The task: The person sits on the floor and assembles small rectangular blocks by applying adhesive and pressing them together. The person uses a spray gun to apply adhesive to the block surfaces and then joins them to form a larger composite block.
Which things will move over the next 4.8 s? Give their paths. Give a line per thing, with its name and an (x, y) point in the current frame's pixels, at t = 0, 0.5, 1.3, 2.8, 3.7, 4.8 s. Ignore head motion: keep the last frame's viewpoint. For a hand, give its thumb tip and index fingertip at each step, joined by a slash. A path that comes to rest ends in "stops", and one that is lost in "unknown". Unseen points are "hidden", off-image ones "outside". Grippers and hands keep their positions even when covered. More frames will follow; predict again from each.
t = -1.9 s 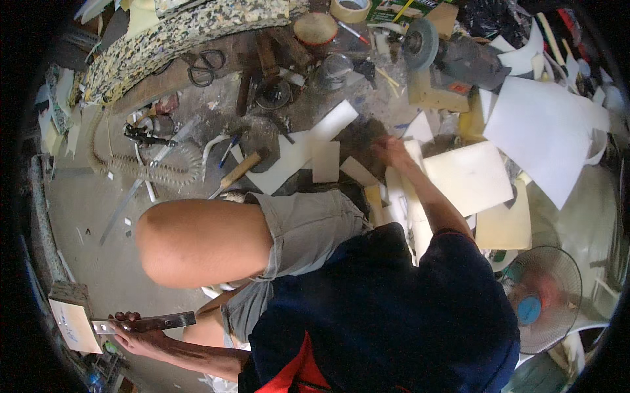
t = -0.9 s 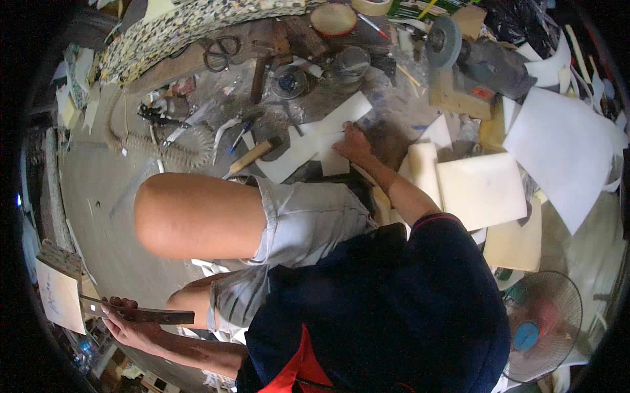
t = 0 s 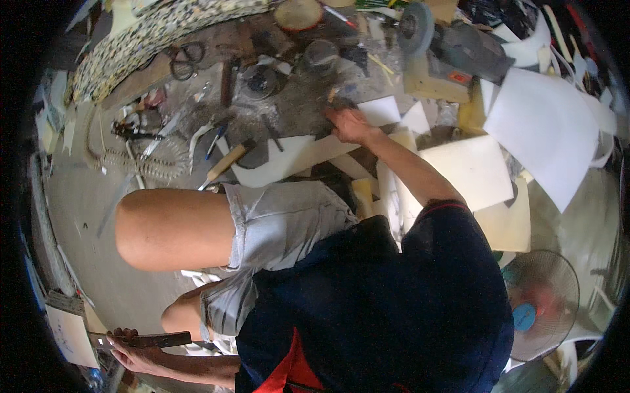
speckled foam block on a metal handle: (72, 332) (46, 287) (52, 302) (88, 295) (93, 288) (114, 302)
long white foam strip with a hooked end: (303, 157) (324, 151) (468, 110) (468, 110) (468, 110) hidden
white foam square: (290, 147) (290, 147) (290, 147) (273, 130) hidden (72, 304)
left hand: (110, 340)/(109, 333) (81, 303)/(79, 294) (89, 312)/(96, 309) (125, 319)/(132, 316) (134, 318)/(137, 315) (159, 328)/(156, 330)
right hand: (329, 137)/(323, 117) (353, 152)/(352, 147) (372, 154)/(378, 149) (307, 128)/(325, 117) (241, 185)/(233, 167) (79, 183)/(77, 169)

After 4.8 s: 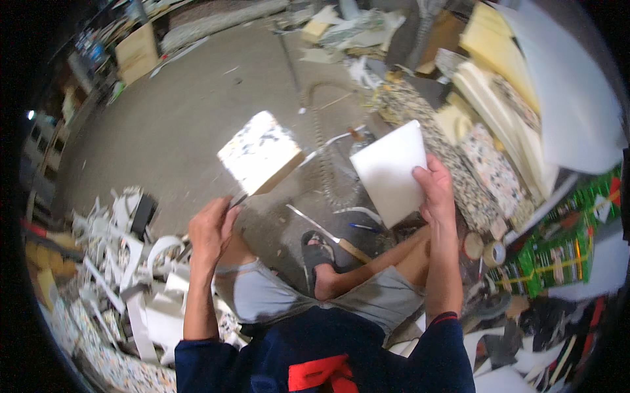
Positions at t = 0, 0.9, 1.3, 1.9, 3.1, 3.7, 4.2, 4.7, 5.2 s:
speckled foam block on a metal handle: (260, 153) (270, 179) (267, 180) (265, 181) (268, 172) (262, 178) (260, 174) (264, 194) (255, 188)
white foam square: (392, 173) (315, 187) (317, 185) (313, 187) (299, 202) (288, 206) (292, 196) (295, 180) (279, 180)
left hand: (237, 209)/(230, 202) (247, 224)/(242, 218) (248, 223)/(243, 217) (249, 226)/(244, 216) (240, 236)/(239, 221) (239, 242)/(236, 225) (238, 238)/(237, 225) (241, 237)/(242, 228) (244, 220)/(235, 221)
right hand: (416, 169)/(411, 156) (334, 177)/(333, 164) (334, 176)/(338, 161) (331, 178)/(336, 165) (318, 197)/(328, 185) (311, 202)/(320, 188) (310, 191)/(326, 164) (268, 233)/(270, 165) (265, 175)/(278, 142)

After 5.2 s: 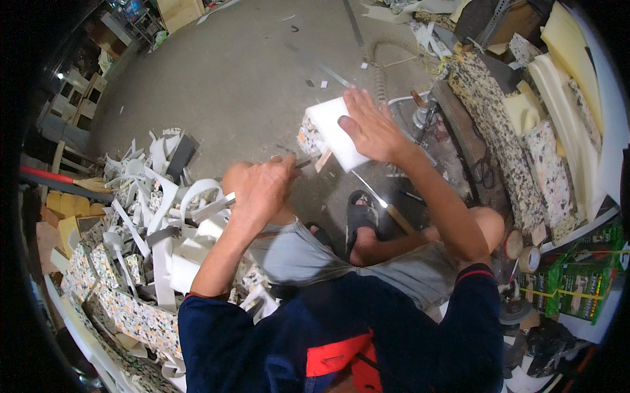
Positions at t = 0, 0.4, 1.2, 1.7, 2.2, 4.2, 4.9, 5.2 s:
speckled foam block on a metal handle: (314, 138) (288, 94) (304, 161) (306, 178) (305, 181) (309, 174) stops
white foam square: (340, 133) (320, 101) (318, 144) (307, 158) (308, 160) (311, 154) (315, 158) (316, 158)
long knife with a wooden handle: (383, 203) (383, 203) (396, 227) (353, 200) (354, 205) (357, 148) (346, 188) (334, 181)
left hand: (297, 170)/(285, 170) (263, 126)/(259, 122) (283, 181)/(284, 179) (285, 193)/(287, 183) (285, 195)/(285, 188) (276, 164)/(281, 157) (276, 155)/(285, 152) (277, 154)/(284, 151)
right hand: (329, 124)/(345, 91) (295, 56)/(318, 35) (405, 233)/(408, 219) (366, 195)/(365, 185) (366, 196)/(365, 188) (357, 153)/(356, 144) (372, 190)/(369, 180) (358, 187)/(356, 178)

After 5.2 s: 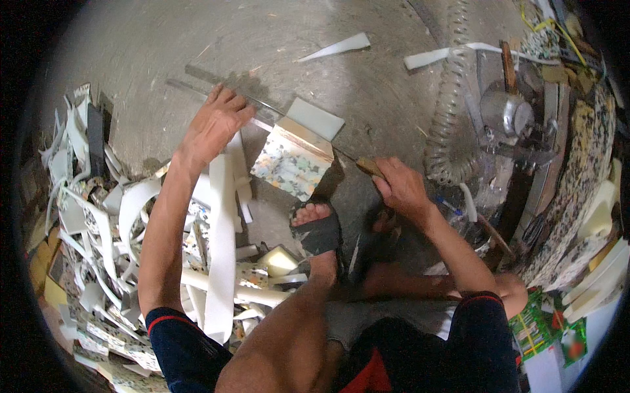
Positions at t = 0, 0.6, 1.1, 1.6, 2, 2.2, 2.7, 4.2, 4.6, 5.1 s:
speckled foam block on a metal handle: (292, 159) (283, 194) (96, 178) (71, 198) hidden outside outside (137, 379) (137, 371) outside
white foam square: (313, 122) hidden hidden hidden hidden hidden outside (122, 377) (123, 367) outside
long knife with a wooden handle: (340, 152) (389, 214) stops
thick white foam rectangle: hidden hidden hidden hidden hidden hidden hidden (195, 360) (204, 373) outside
tapered white foam offcut: (339, 47) (339, 47) (339, 47) (413, 60) (290, 16) hidden hidden hidden hidden hidden
short rectangular white foam offcut: hidden (315, 118) (340, 64) (417, 73) (285, 41) hidden hidden hidden hidden hidden
thin curved white foam strip: (465, 48) (465, 48) (465, 48) (490, 52) (410, 53) hidden hidden hidden hidden hidden
long wide white foam strip: (222, 246) (222, 246) (222, 246) (222, 246) (222, 246) (222, 246) (226, 254) hidden hidden (202, 369)
left hand: (235, 118)/(250, 109) (216, 160)/(229, 145) (122, 225)/(114, 219) (101, 234)/(104, 229) (89, 329)/(90, 314) unknown
right hand: (381, 182)/(380, 164) (392, 189)/(403, 162) (353, 68)/(352, 56) (438, 72)/(432, 55) (273, 63)/(290, 47) (184, 324)/(171, 315) (212, 224)/(214, 201) (191, 362)/(183, 359) (201, 377)/(199, 382) outside

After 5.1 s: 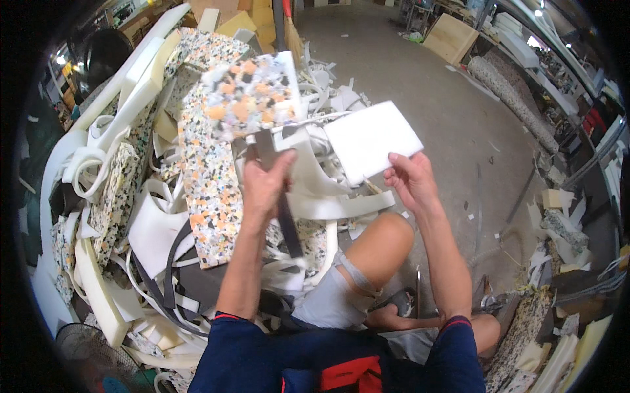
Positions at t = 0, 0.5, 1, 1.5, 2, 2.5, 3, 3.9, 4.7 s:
speckled foam block on a metal handle: (256, 93) (349, 103) (423, 181) (411, 183) (409, 185) (455, 229) (446, 244) (439, 246) (436, 247)
white foam square: (292, 84) (395, 109) hidden hidden hidden hidden hidden hidden hidden
thick white foam rectangle: (373, 141) (404, 186) (429, 253) (432, 258) (454, 267) (529, 264) (484, 250) (475, 253) (468, 252)
left hand: (291, 156)/(282, 150) (375, 187)/(362, 165) (406, 246)/(383, 215) (391, 245)/(373, 213) (373, 217)/(369, 209) (408, 212)/(409, 205) (426, 229)/(423, 222) (422, 232)/(421, 224) (422, 232)/(421, 226)
right hand: (391, 154)/(387, 145) (446, 206)/(445, 193) (439, 260)/(445, 253) (440, 271)/(447, 266) (462, 289)/(469, 280) (543, 282)/(546, 261) (508, 256)/(504, 242) (497, 258)/(494, 245) (487, 255)/(488, 245)

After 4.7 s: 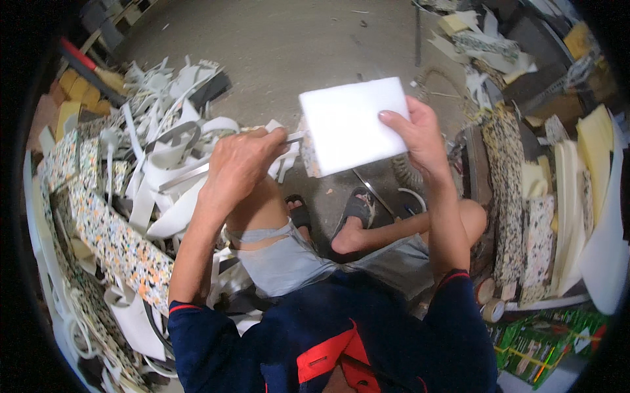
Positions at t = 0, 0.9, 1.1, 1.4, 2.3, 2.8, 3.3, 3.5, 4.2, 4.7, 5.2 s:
speckled foam block on a metal handle: (309, 149) (299, 147) (311, 150) (312, 151) (313, 104) (320, 97) (322, 137) (320, 141) stops
long knife with a wooden handle: (376, 195) (376, 195) (376, 195) hidden hidden (369, 211) (394, 223) (365, 195) (343, 182) (339, 168) (344, 180)
thick white foam rectangle: (355, 126) (344, 126) (350, 130) (355, 131) (380, 98) (341, 108) (348, 139) (343, 144) stops
left hand: (280, 148)/(274, 143) (275, 150)/(270, 143) (282, 150)/(275, 144) (281, 153)/(277, 146) (285, 107)/(283, 102) (303, 120)/(290, 118) (302, 156)/(302, 152) (299, 159)/(301, 155) stops
right hand: (381, 114)/(377, 103) (382, 110)/(405, 87) (358, 148)/(387, 88) (317, 203)/(337, 115) (317, 115)/(357, 60) (394, 222)/(399, 215) (389, 221)/(396, 211) (372, 193)/(377, 182) (361, 187)/(363, 178) (358, 176)/(359, 168) (363, 188)/(364, 180)

